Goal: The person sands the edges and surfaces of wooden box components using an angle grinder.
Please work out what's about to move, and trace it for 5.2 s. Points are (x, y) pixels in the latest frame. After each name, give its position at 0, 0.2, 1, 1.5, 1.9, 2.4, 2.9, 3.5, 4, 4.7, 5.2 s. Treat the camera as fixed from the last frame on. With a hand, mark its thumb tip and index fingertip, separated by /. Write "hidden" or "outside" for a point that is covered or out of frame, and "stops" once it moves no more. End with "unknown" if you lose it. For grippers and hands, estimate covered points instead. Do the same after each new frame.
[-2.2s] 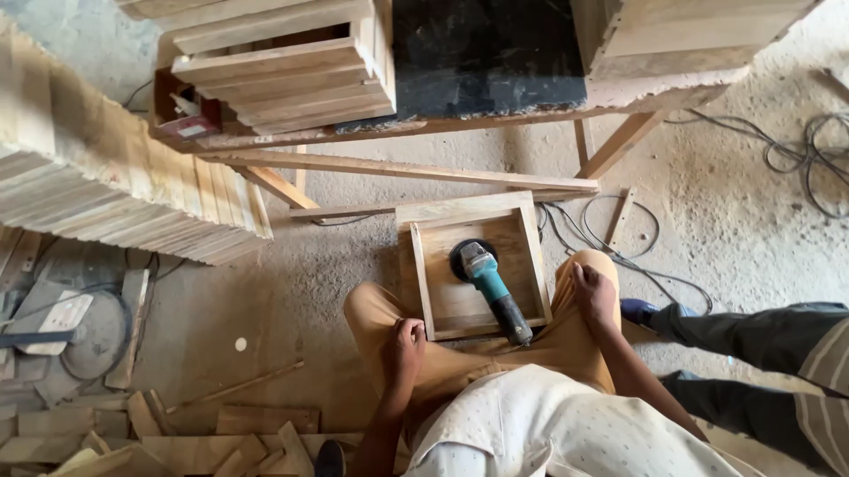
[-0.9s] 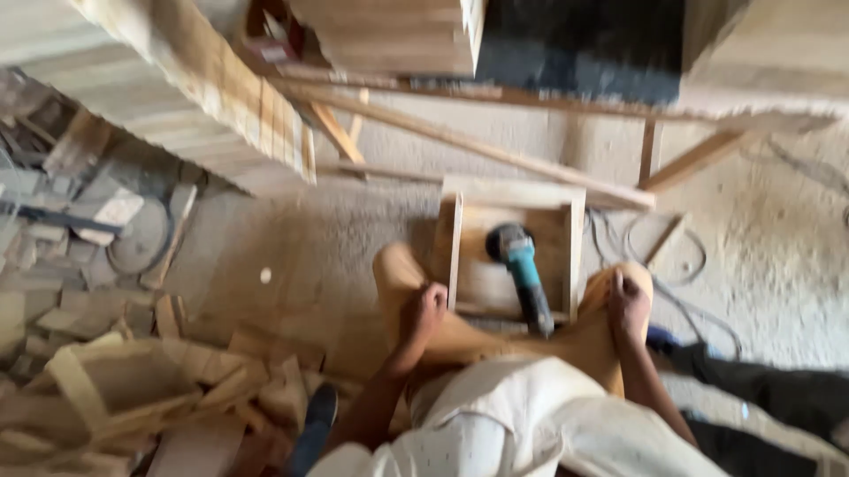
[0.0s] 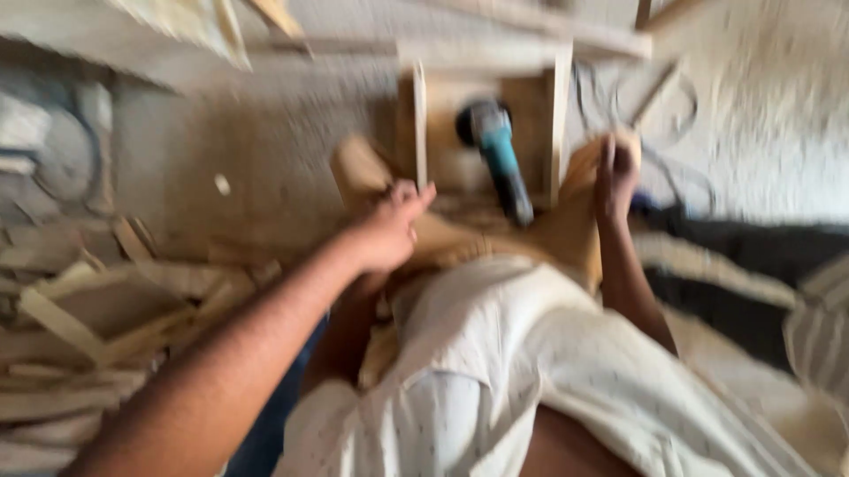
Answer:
teal angle grinder: (496, 152) (496, 152) (496, 152) (496, 152) (496, 152) (496, 152) (496, 152) (496, 152) (504, 128) (751, 152) hidden
shallow wooden drawer box: (488, 122) (488, 122) (488, 122) (488, 122) (488, 122) (488, 122) (488, 122) (488, 122) (483, 115) (492, 80) (491, 64)
left hand: (406, 228)/(429, 188) (412, 234)/(434, 181) (410, 192)/(403, 176) (400, 193)/(395, 184) (399, 192)/(396, 186) (399, 192)/(396, 187) (402, 191)/(399, 186) (427, 204)/(426, 195) (483, 195)/(486, 186) (454, 147)/(450, 129) (454, 132)/(449, 101)
right hand: (610, 136)/(601, 146) (584, 116)/(575, 95) (597, 164)/(594, 155) (599, 162)/(588, 159) (598, 163)/(586, 161) (594, 161)/(583, 161) (594, 159)/(581, 161) (523, 173)/(533, 155) (489, 140)/(520, 106) (783, 170)/(749, 138) unknown

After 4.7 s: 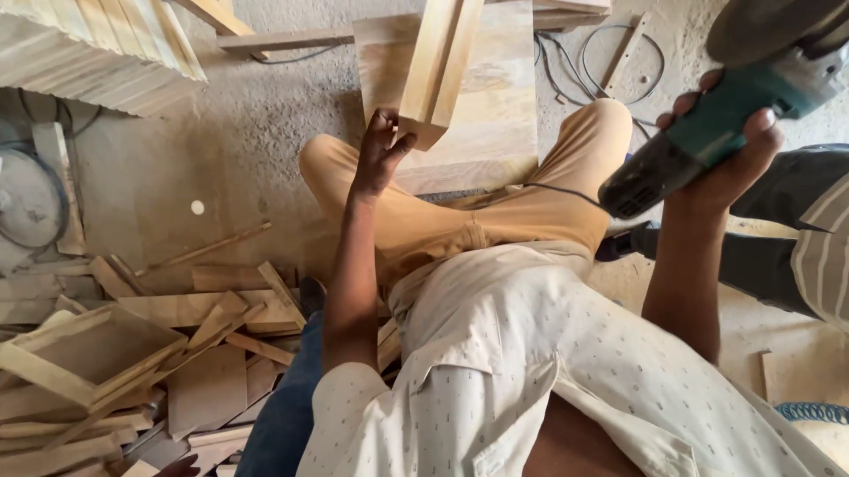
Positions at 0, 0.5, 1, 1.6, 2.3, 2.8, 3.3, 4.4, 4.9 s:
teal angle grinder: (732, 109) hidden hidden (616, 163) (522, 173) (530, 159) (532, 158) (535, 179) (577, 199)
shallow wooden drawer box: (440, 60) (439, 42) (421, 49) (466, 53) (450, 61) (449, 53) (451, 72) (457, 65) (458, 62)
left hand: (415, 137)/(408, 118) (413, 119)/(402, 86) (440, 106)/(394, 89) (420, 124)/(378, 87) (407, 123)/(379, 94) (404, 129)/(379, 94) (405, 151)/(369, 125) (409, 129)/(387, 100) (409, 133)/(379, 102)

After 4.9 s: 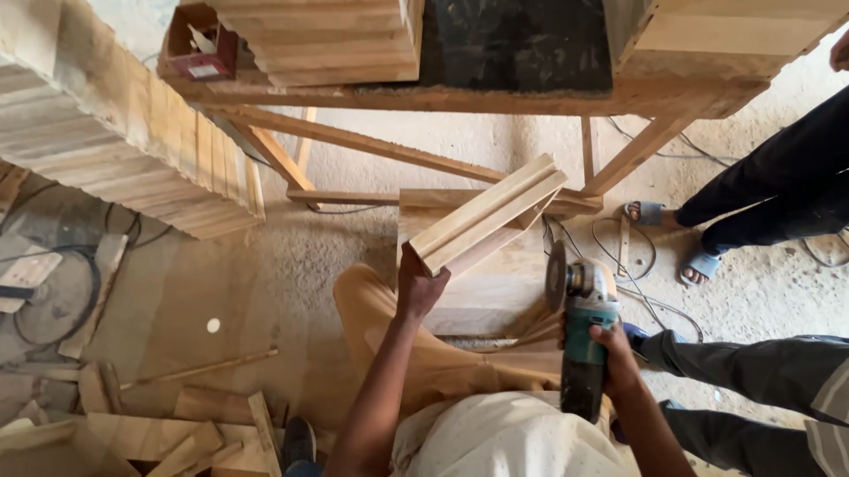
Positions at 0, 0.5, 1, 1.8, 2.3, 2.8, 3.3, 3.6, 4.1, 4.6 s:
teal angle grinder: (586, 331) (610, 312) (577, 263) (498, 240) (552, 206) (530, 221) (541, 222) (532, 234) (587, 215) (484, 247)
shallow wooden drawer box: (488, 219) (491, 217) (493, 217) (481, 219) (481, 215) (469, 222) (461, 226) (466, 227) (489, 227) (484, 218)
left hand: (444, 265)/(425, 240) (443, 264)/(424, 239) (445, 264)/(422, 238) (438, 258)/(418, 239) (437, 261)/(418, 237) (432, 263)/(413, 238) (425, 266)/(405, 239) (427, 268)/(403, 239) (447, 266)/(424, 234) (443, 258)/(422, 235)
right hand: (592, 328)/(573, 310) (631, 309)/(597, 292) (563, 291)/(593, 225) (489, 269)/(504, 211) (538, 231)/(567, 179) (518, 241)/(541, 186) (530, 242)/(562, 196) (524, 258)/(547, 210) (564, 233)/(597, 187) (477, 276)/(486, 219)

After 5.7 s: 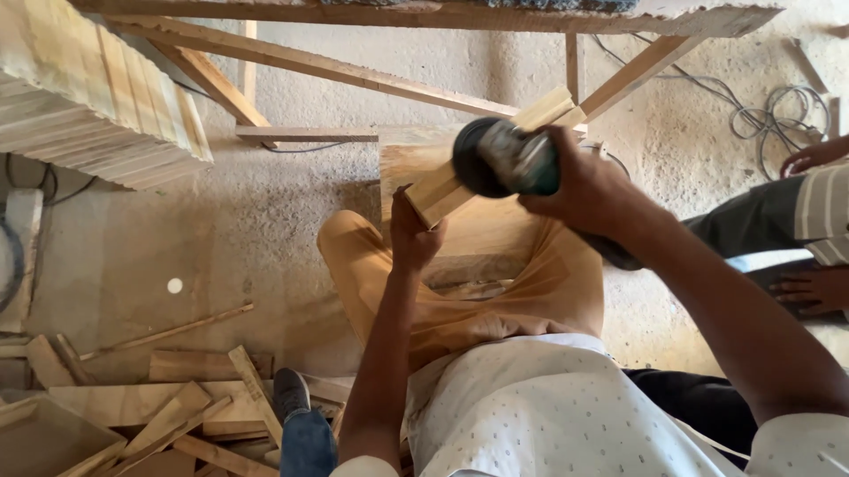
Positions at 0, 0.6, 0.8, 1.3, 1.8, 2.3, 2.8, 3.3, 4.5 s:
teal angle grinder: (541, 170) (548, 169) (544, 170) (563, 153) (555, 155) stops
shallow wooden drawer box: (494, 162) (485, 163) (483, 169) (473, 171) stops
right hand: (524, 209)/(539, 137) (534, 196)/(559, 134) (530, 197)/(549, 135) (552, 179)/(576, 114) (544, 187)/(563, 121) (545, 187)/(563, 120) (545, 187)/(566, 122) (545, 185)/(563, 126) (543, 189)/(561, 127)

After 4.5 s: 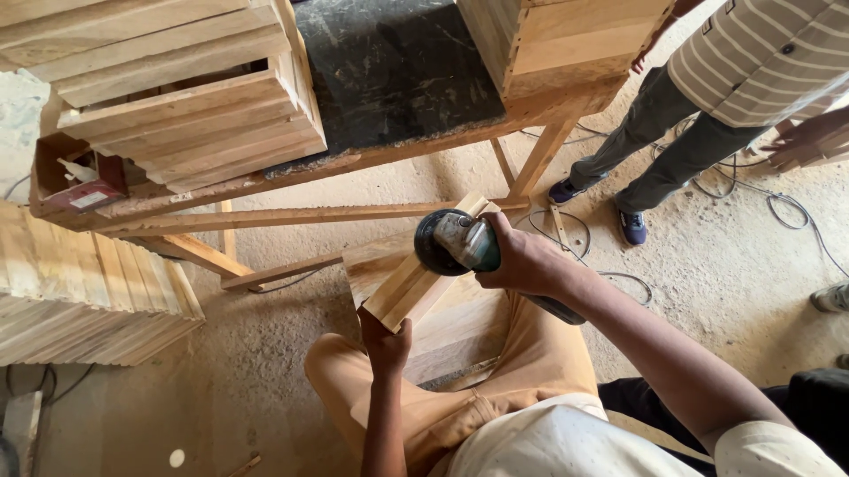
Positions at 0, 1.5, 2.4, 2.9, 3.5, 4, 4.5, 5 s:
right hand: (483, 279)/(483, 221) (479, 274)/(485, 221) (480, 271)/(479, 208) (485, 267)/(487, 202) (483, 280)/(487, 224) stops

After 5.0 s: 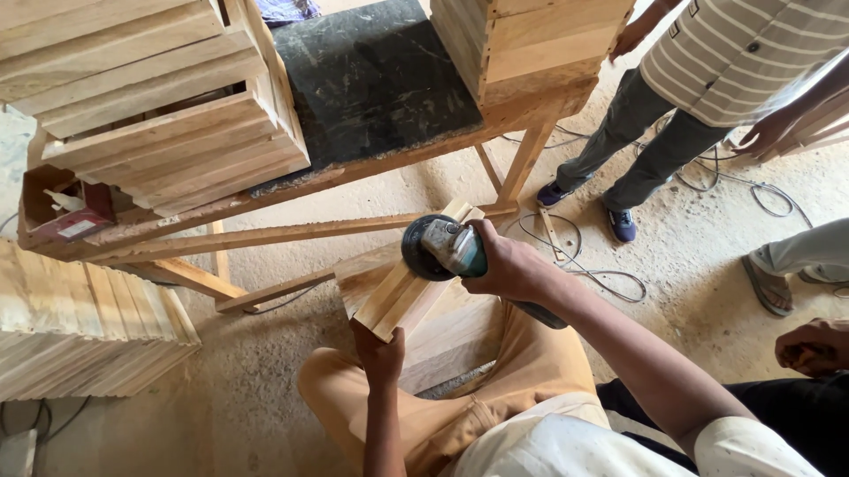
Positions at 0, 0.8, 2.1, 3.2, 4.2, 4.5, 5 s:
teal angle grinder: (472, 256) (472, 256) (468, 254) (503, 270) (450, 286) (416, 302) (490, 213)
left hand: (393, 328)/(365, 312) (392, 329)/(367, 313) (402, 333)/(372, 315) (411, 326)/(367, 312) (406, 321)/(378, 308) (394, 318)/(374, 304) (398, 316)/(372, 304)
right hand: (468, 284)/(469, 229) (468, 283)/(469, 231) (467, 286)/(463, 232) (490, 280)/(493, 236) (450, 318)/(438, 257) (423, 329)/(407, 277) (481, 236)/(488, 185)

